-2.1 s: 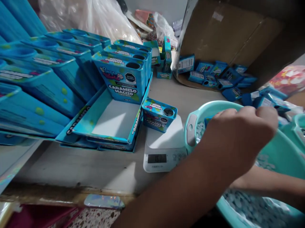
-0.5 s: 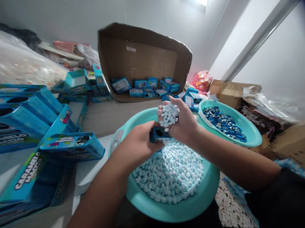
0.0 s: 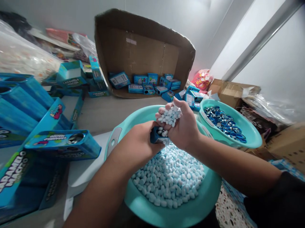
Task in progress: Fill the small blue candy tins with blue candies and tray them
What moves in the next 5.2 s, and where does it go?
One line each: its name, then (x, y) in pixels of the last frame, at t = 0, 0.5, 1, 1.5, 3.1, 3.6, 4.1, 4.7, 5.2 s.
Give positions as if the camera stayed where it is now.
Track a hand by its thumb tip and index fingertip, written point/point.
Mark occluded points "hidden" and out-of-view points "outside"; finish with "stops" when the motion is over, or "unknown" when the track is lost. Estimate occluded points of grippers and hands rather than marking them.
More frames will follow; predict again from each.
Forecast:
small blue candy tin: (158, 136) (157, 136) (157, 134) (156, 131) (149, 119) (150, 121) (146, 119) (150, 125) (156, 130)
handful of pale blue candies: (170, 117) (167, 122) (166, 117) hidden hidden hidden hidden hidden hidden
handful of pale blue candies: hidden hidden hidden hidden hidden hidden hidden (168, 146) (166, 104)
left hand: (163, 143)/(167, 133) (162, 141)/(164, 130) (161, 140)/(164, 131) (161, 138)/(160, 127) (155, 125)/(148, 113) (156, 127)/(149, 114) (155, 124)/(145, 112) (154, 131)/(150, 119) (159, 137)/(161, 127)
right hand: (174, 97)/(170, 107) (172, 99)/(166, 109) (170, 102)/(159, 106) (176, 92)/(142, 114) (152, 164)/(160, 162) (141, 151)/(142, 163) unknown

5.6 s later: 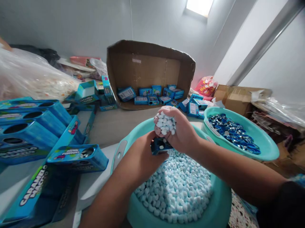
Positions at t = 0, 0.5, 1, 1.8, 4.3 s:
small blue candy tin: (161, 145) (160, 146) (158, 146) (158, 147) (149, 136)
handful of pale blue candies: (165, 124) (164, 125) (166, 132) (164, 137) hidden
left hand: (166, 152)/(167, 142) (164, 153)/(165, 146) (164, 154)/(165, 144) (165, 152)/(165, 143) (159, 138)/(151, 130)
right hand: (163, 110)/(161, 113) (163, 112)/(161, 115) (165, 114)/(165, 117) (166, 113)/(171, 127) (165, 129)/(163, 130)

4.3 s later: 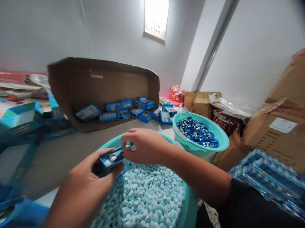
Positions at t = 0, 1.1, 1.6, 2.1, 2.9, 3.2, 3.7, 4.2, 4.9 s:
small blue candy tin: (111, 162) hidden hidden (114, 161) (113, 164) (115, 164) (114, 164) (126, 157) (127, 157)
right hand: (126, 150)/(125, 151) (129, 150)/(131, 154) (131, 146)/(126, 146) (128, 143)/(123, 139) (107, 166)/(111, 156) (115, 168)/(108, 157) (114, 167)/(106, 146) (127, 155)/(118, 148) (128, 157)/(119, 148)

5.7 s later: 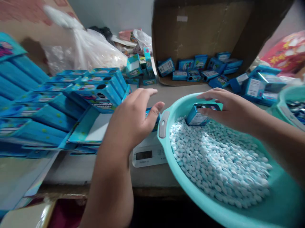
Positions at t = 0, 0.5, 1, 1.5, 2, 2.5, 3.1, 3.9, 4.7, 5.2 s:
small blue candy tin: (153, 120) (153, 120) (153, 120) (153, 120) (153, 120) (153, 120) (153, 120) (153, 120) (156, 108) (208, 104)
left hand: (164, 106)/(161, 95) (159, 107)/(160, 103) (154, 101)/(157, 99) (160, 104)/(161, 101) (161, 105)/(161, 104) (161, 106)/(161, 99) (160, 106)/(161, 101) (161, 108)/(162, 103) (167, 97)/(161, 92) (193, 90)/(196, 90)

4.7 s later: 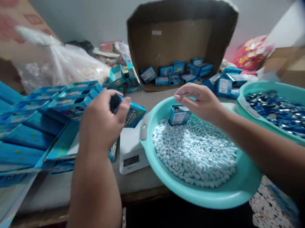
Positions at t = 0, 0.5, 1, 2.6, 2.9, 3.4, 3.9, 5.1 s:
small blue candy tin: (130, 112) (172, 104) (186, 96) (127, 133) (127, 133) (127, 133) (127, 133) (155, 102)
pinch of pale blue candies: hidden hidden hidden hidden hidden (169, 131) (139, 114) hidden
left hand: (137, 101)/(135, 98) (161, 93)/(165, 93) (158, 86)/(179, 95) (108, 99)/(113, 76) (126, 102)/(129, 85) (118, 101)/(119, 89) (110, 98)/(118, 87) (133, 94)/(150, 89)
right hand: (175, 97)/(175, 98) (181, 92)/(177, 77) (204, 75)/(193, 68) (172, 153)/(166, 149) (172, 147)/(172, 147) (168, 138)/(167, 139) (135, 121)/(138, 119) (147, 98)/(147, 83)

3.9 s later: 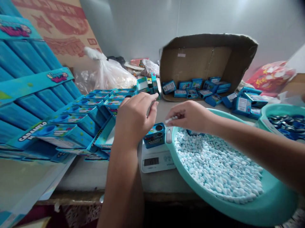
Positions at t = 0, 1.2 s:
small blue candy tin: (154, 136) (186, 111)
left hand: (155, 104)/(160, 97) (170, 103)/(181, 101)
right hand: (167, 125)/(168, 124) (191, 108)/(186, 96)

